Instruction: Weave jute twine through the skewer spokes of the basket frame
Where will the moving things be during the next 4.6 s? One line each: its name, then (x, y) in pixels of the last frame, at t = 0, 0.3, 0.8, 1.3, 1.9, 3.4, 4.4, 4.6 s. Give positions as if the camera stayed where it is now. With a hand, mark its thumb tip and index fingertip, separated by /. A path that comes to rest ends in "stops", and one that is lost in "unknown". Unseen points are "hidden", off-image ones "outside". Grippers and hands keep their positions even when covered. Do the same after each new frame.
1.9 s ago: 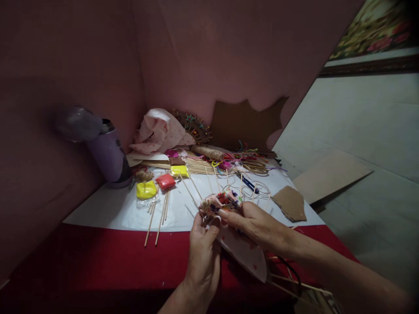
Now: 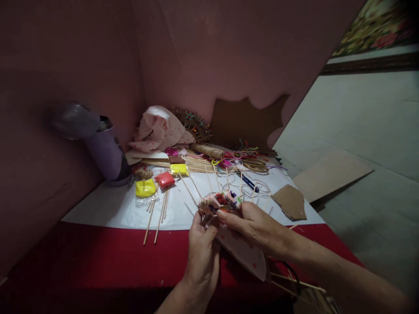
floral-patterned hot glue gun: (221, 203) (223, 203) (222, 203) (222, 204) (222, 204) (224, 201) (238, 193) (238, 193)
right hand: (218, 210)/(232, 228) (220, 210)/(234, 230) (220, 209)/(234, 229) (219, 209)/(233, 229) (220, 211)/(233, 230) (222, 207)/(235, 227) (241, 181)/(232, 206) (247, 178)/(234, 206)

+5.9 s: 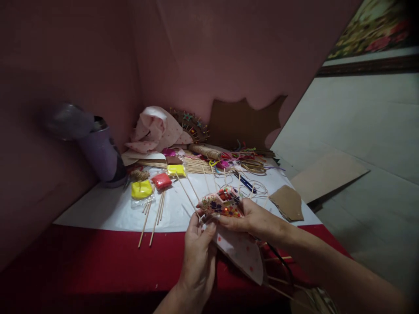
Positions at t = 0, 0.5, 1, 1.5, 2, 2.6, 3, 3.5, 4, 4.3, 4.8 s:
semicircular polka-dot basket frame with skewer spokes: (238, 247) (238, 247) (238, 247) (237, 247) (237, 244) (239, 236) (227, 226) (215, 225) (222, 209) (240, 225) (251, 228)
floral-patterned hot glue gun: (223, 204) (220, 206) (221, 206) (220, 206) (230, 195) (351, 158) (350, 197) (291, 197) (311, 199) stops
long strand of jute twine: (226, 181) (226, 181) (226, 181) (226, 181) (226, 181) (226, 181) (226, 181) (226, 181) (226, 181) (226, 181) (206, 188)
left hand: (217, 218)/(208, 204) (217, 218)/(208, 201) (217, 218)/(208, 202) (217, 218)/(209, 203) (217, 217)/(210, 206) (217, 216)/(208, 205) (209, 212)/(200, 198) (192, 213)/(188, 195) (194, 200)/(188, 185) (215, 210)/(204, 195) (210, 197)/(212, 193)
right hand: (217, 219)/(211, 216) (215, 221)/(213, 219) (217, 222)/(212, 218) (217, 220)/(210, 215) (226, 214)/(218, 206) (333, 163)/(327, 165) (326, 199)/(319, 200) (286, 198)/(289, 188) (274, 306)/(241, 258) (249, 233)/(233, 231) (247, 231)/(244, 239)

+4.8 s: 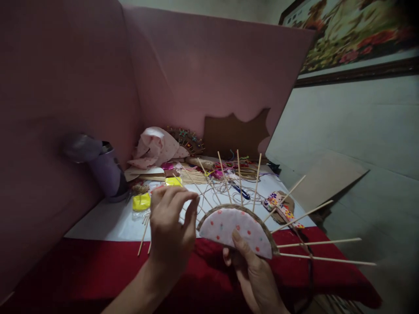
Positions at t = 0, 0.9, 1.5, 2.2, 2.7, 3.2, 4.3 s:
semicircular polka-dot basket frame with skewer spokes: (237, 231) (246, 243) (282, 229) (285, 228) (279, 227) (273, 227) (269, 227)
long strand of jute twine: (199, 197) (191, 180) (183, 188) (219, 200) (220, 196) (217, 199) (215, 200)
left hand: (196, 203)/(197, 200) (194, 140)/(199, 133) (138, 179)/(134, 165) (223, 202)/(219, 201) (220, 197)/(220, 202) (219, 201)/(217, 207) (218, 201)/(215, 207)
right hand: (233, 233)/(232, 242) (245, 245)/(247, 268) (275, 229)/(280, 229) (278, 229)/(282, 227) (276, 228)/(276, 228) (271, 227)/(269, 226) (268, 226)/(263, 224)

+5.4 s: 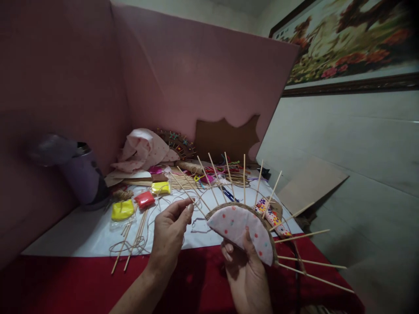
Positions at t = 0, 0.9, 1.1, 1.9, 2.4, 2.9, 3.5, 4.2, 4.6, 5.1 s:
left hand: (194, 205)/(194, 202) (194, 206)/(194, 205) (194, 205)/(194, 204) (194, 205)/(192, 206) (194, 205)/(192, 206) (194, 205)/(193, 207) (194, 205)/(193, 207) (194, 206)/(193, 208) (194, 207)/(193, 206) (193, 206)/(194, 211)

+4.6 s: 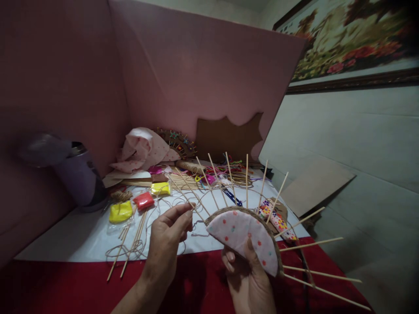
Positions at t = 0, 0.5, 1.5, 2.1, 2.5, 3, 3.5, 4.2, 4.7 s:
semicircular polka-dot basket frame with skewer spokes: (245, 235) (245, 236) (244, 236) (241, 230) (236, 205) (220, 174) (212, 187) (214, 186) (204, 187)
long strand of jute twine: (194, 207) (193, 208) (194, 208) (192, 207) (183, 215) (153, 236) stops
left hand: (194, 210)/(193, 208) (193, 210)/(194, 214) (193, 209)/(193, 213) (191, 208)/(189, 210) (177, 201)/(166, 190) (206, 217)/(207, 236) (211, 230)/(215, 232) (207, 191)/(207, 192) (193, 189)/(195, 187)
right hand: (248, 235)/(242, 234) (247, 236)/(240, 232) (247, 237)/(240, 232) (243, 233)/(238, 232) (244, 208)/(238, 211) (223, 177)/(219, 181) (218, 188)/(211, 193) (221, 189)/(213, 189) (222, 188)/(217, 185)

